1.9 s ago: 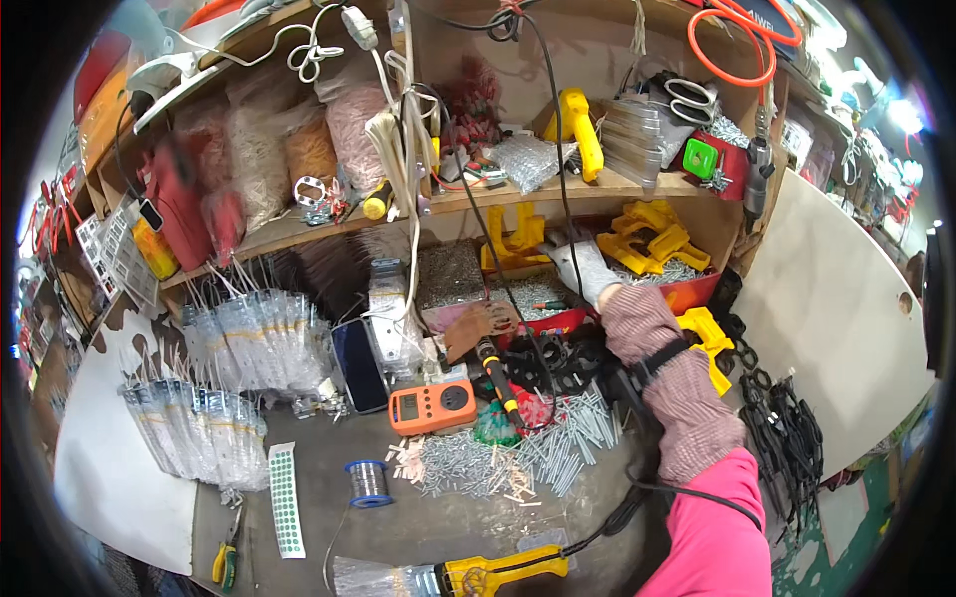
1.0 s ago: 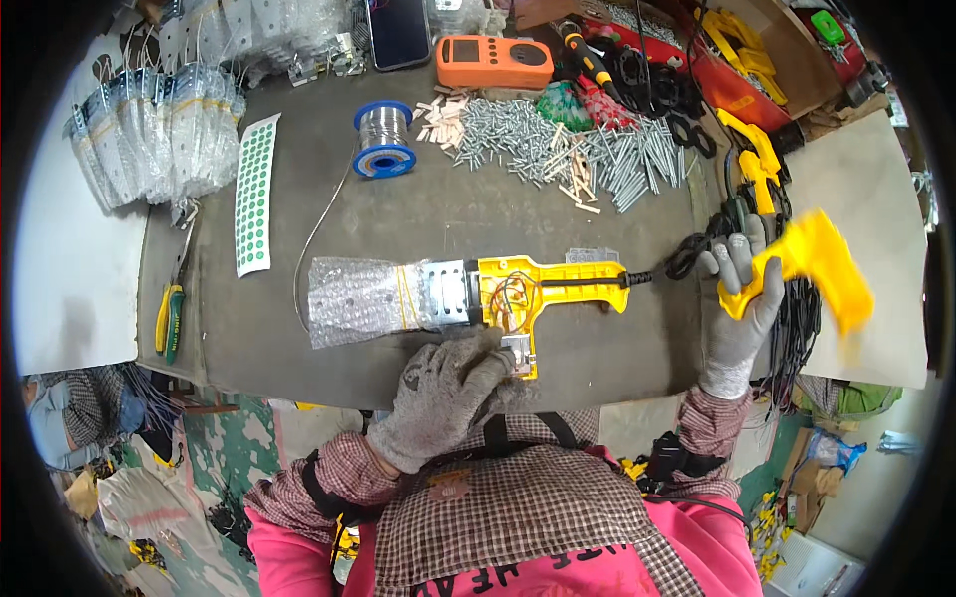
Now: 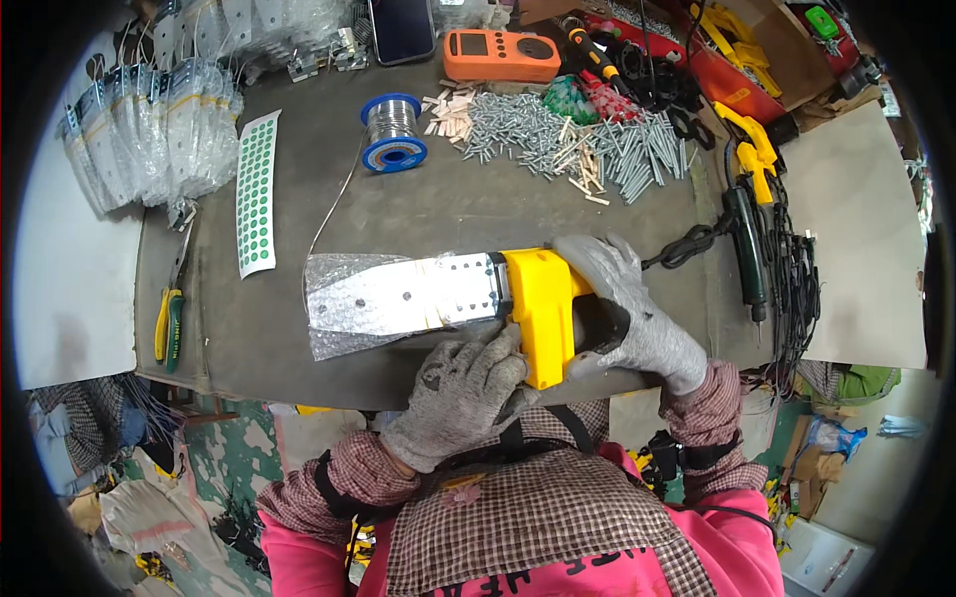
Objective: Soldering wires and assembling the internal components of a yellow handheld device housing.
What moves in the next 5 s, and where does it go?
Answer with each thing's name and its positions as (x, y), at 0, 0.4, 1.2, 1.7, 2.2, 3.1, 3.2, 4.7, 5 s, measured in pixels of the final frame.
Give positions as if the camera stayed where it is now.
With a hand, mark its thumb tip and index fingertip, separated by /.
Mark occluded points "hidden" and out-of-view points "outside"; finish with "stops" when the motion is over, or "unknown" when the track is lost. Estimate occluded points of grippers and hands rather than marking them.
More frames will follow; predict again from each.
yellow corded device with bubble-wrapped plate: (475, 291) (479, 271) (501, 292) stops
yellow housing cover half: (544, 298) (546, 287) (572, 293) stops
left hand: (530, 392)/(519, 363) (507, 380)/(528, 317) (514, 126)/(528, 104) (492, 254)/(494, 225) (476, 419)/(507, 394) (517, 254)/(529, 231) (520, 256)/(534, 231) (620, 266)/(614, 255) (604, 300)/(620, 269)
right hand: (564, 374)/(559, 244) (559, 334)/(546, 233) (535, 123)/(533, 109) (576, 218)/(571, 203) (566, 386)/(559, 372) (556, 389)/(553, 359) (557, 390)/(552, 359) (627, 301)/(633, 289) (619, 308)/(624, 290)

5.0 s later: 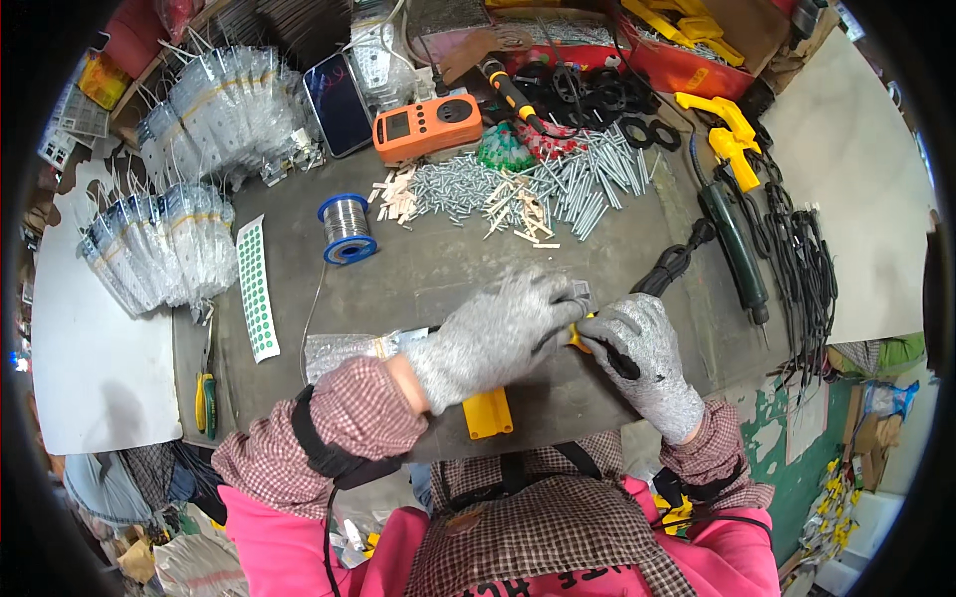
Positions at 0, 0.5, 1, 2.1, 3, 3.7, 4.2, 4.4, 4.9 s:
dark green electric screwdriver: (733, 249) (733, 249) (733, 249) (723, 231) (712, 314) (715, 291) (699, 284) (719, 299) (690, 381)
left hand: (565, 344)/(580, 308) (561, 342)/(585, 299) (499, 179)/(501, 152) (508, 354)/(492, 267) (553, 345)/(574, 294) (549, 353)/(570, 291) (543, 357)/(566, 291) (547, 355)/(567, 292) (564, 343)/(554, 289)
right hand: (586, 347)/(584, 330) (577, 209)/(586, 195) (598, 198)/(598, 177) (719, 257)/(733, 220) (710, 387)/(677, 319) (788, 346)/(711, 243) (712, 321)/(674, 311) (742, 373)/(682, 309) (813, 487)/(738, 320)

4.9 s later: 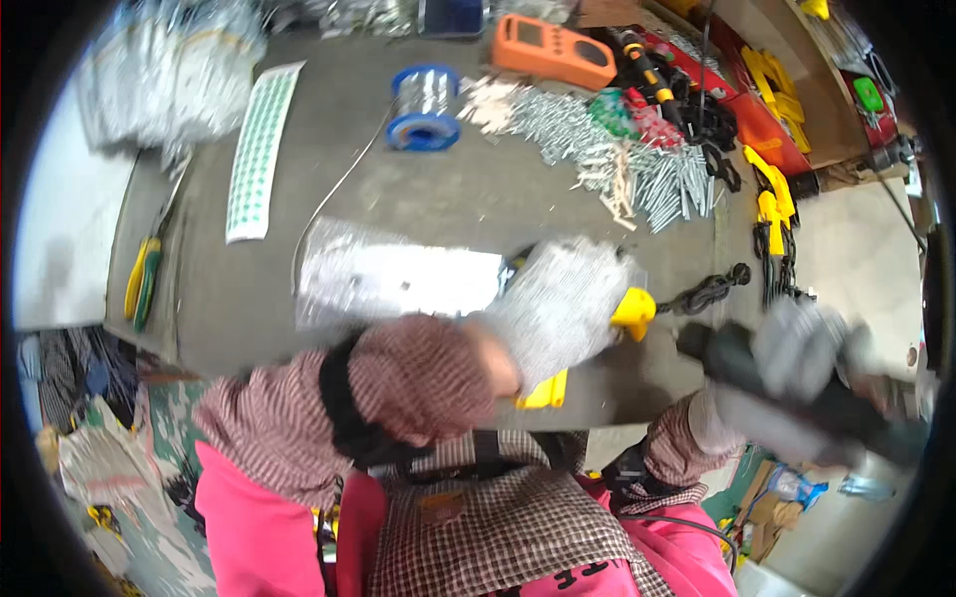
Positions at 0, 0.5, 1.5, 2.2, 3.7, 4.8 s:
yellow corded device with bubble-wrapped plate: (490, 281) (488, 284) (480, 297) (494, 307) (490, 282) (485, 299)
yellow housing cover half: (630, 310) (630, 310) (630, 310) (538, 318) (539, 295) (539, 300)
dark green electric screwdriver: (799, 391) (574, 589) (736, 507) (708, 292) (682, 276) (687, 317)
left hand: (616, 327)/(627, 269) (616, 319)/(607, 294) (604, 322)/(604, 285) (449, 350)/(467, 267) (463, 355)/(487, 248) (451, 359)/(475, 265)
right hand: (852, 484)/(854, 352) (632, 534)/(586, 508) (683, 502)/(645, 470) (751, 297)/(738, 269) (772, 292)/(749, 268) (766, 327)/(747, 306)

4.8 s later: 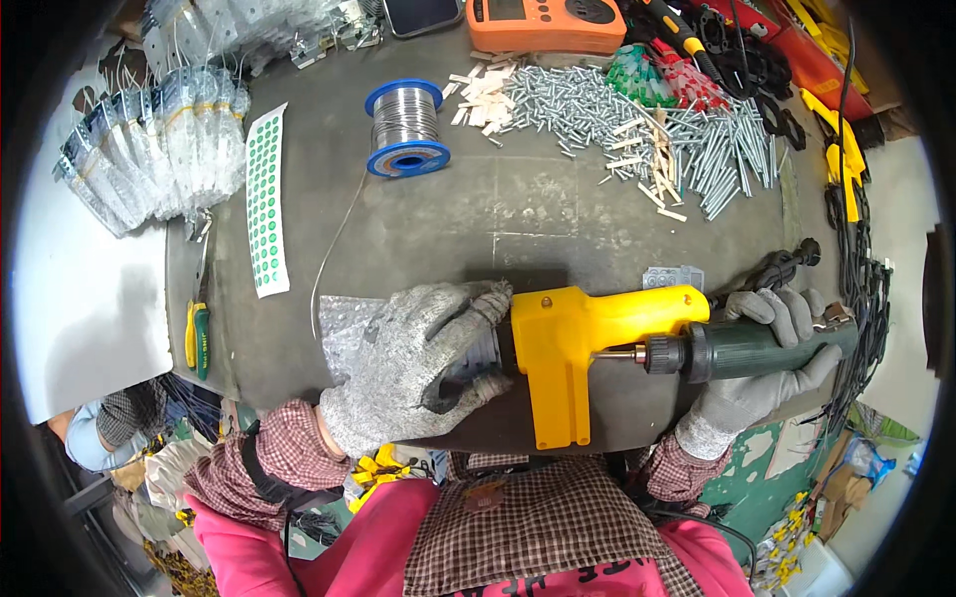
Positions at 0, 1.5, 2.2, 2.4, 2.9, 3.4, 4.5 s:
yellow corded device with bubble-wrapped plate: (505, 340) (506, 323) (432, 354) (475, 370) (484, 429) stops
yellow housing cover half: (568, 337) (552, 323) (471, 430) (501, 460) (560, 503) stops
dark green electric screwdriver: (747, 351) (744, 359) (780, 338) (735, 374) (860, 201) (822, 268) (853, 352)
sheet of green dot stickers: (267, 201) (267, 201) (267, 201) (267, 201) (258, 164) (330, 194) (320, 198)
left hand: (489, 387)/(500, 292) (498, 396)/(510, 304) (543, 337)/(569, 287) (563, 347)/(583, 283) (301, 190)/(271, 175) (344, 165)/(293, 97) (302, 176)/(289, 135)
right hand: (841, 351)/(823, 320) (838, 362)/(818, 325) (693, 473)/(649, 329) (623, 487)/(605, 323) (831, 301)/(782, 157) (818, 312)/(844, 301) (385, 173)/(394, 138)

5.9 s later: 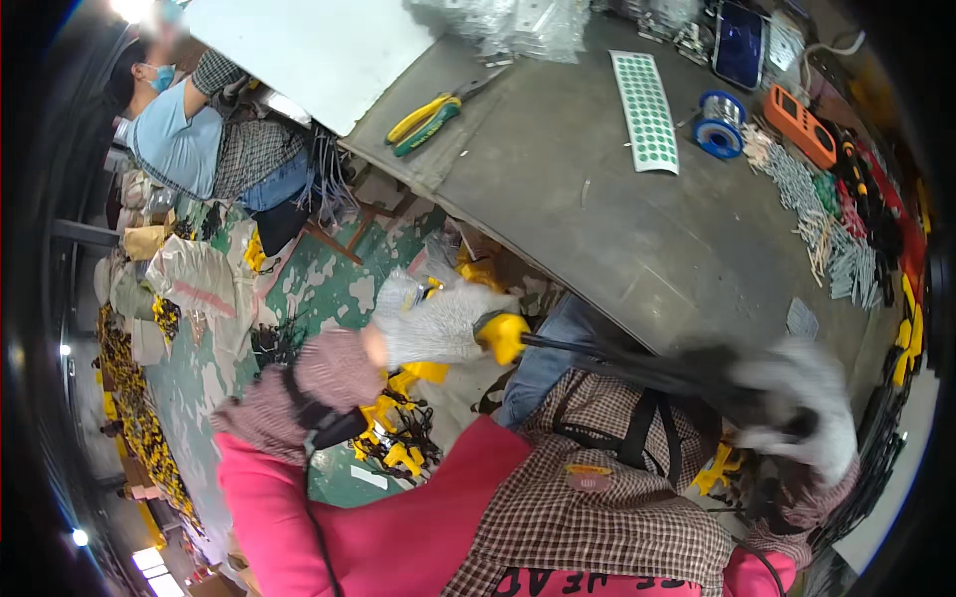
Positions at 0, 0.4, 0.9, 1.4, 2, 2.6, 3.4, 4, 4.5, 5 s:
yellow corded device with bubble-wrapped plate: (490, 331) (426, 283) hidden hidden hidden hidden hidden hidden hidden hidden
yellow housing cover half: (505, 337) (435, 294) hidden hidden hidden hidden hidden hidden hidden hidden
bubble-wrapped metal heating plate: hidden hidden hidden outside (684, 274) (714, 271) (709, 283) (678, 243) hidden hidden
yellow handle housing with round collar: (905, 346) (905, 346) (905, 346) (905, 346) (905, 346) (905, 346) (917, 377) (848, 367) (789, 349) (789, 349)
black plastic ring: (904, 267) (904, 267) (904, 267) (904, 267) (885, 263) (880, 279) hidden hidden hidden hidden
left hand: (498, 338)/(518, 313) (466, 306)/(471, 296) (559, 139)/(590, 116) (634, 50)/(639, 31) (735, 354)/(766, 336) (772, 341)/(797, 324) (733, 385)/(772, 353) (724, 340)/(751, 295) (834, 298)/(841, 277) (849, 265)/(855, 254)
right hand: (761, 433)/(778, 376) (684, 307)/(673, 299) (674, 308)/(666, 294) (835, 348)/(831, 336) (884, 285)/(886, 254) (869, 305)/(874, 285) unknown

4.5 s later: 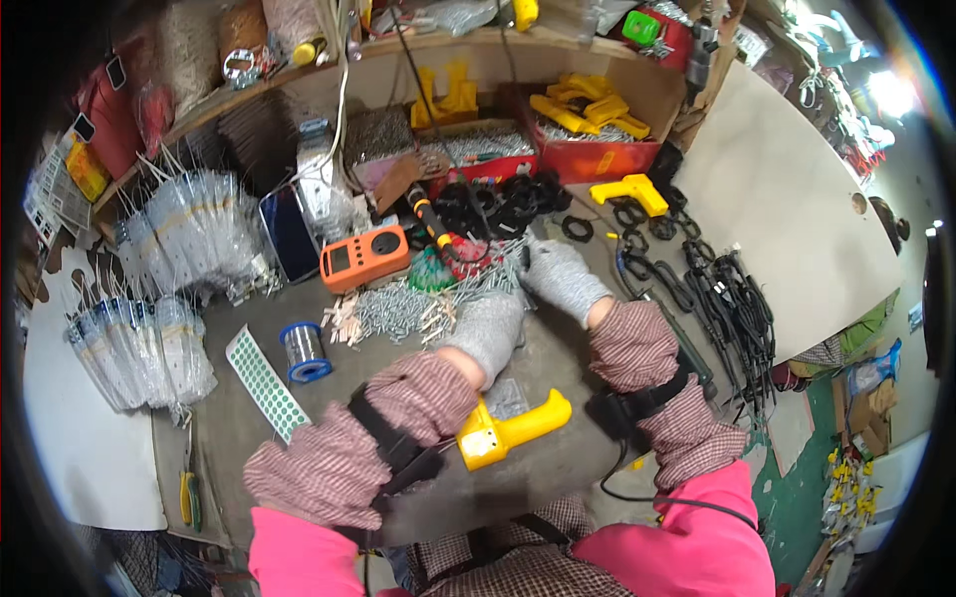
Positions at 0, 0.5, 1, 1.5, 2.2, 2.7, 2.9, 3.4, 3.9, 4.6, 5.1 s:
dark green electric screwdriver: (687, 355) (687, 355) (687, 355) (687, 355) (687, 355) (687, 355) (687, 355) (687, 355) (693, 327) (570, 379) (558, 376)
yellow handle housing with round collar: (505, 428) (505, 428) (491, 443) (489, 452) (488, 432) (475, 425) (452, 430) stops
left hand: (517, 332)/(509, 309) (497, 304)/(496, 286) (514, 392)/(524, 371) (518, 410)/(529, 392) (458, 466)/(469, 410) (444, 484)/(421, 430) (443, 486)/(421, 434) (445, 481)/(425, 427) (445, 483)/(421, 432) stops
right hand: (526, 262)/(532, 251) (574, 348)/(577, 332) (541, 456)/(523, 433) (531, 447)/(516, 440) (534, 446)/(517, 425) (512, 452)/(514, 414) (492, 454)/(488, 418) (490, 450)/(490, 415) (680, 312)/(693, 299) (628, 345)/(613, 336) (624, 339)/(603, 330)

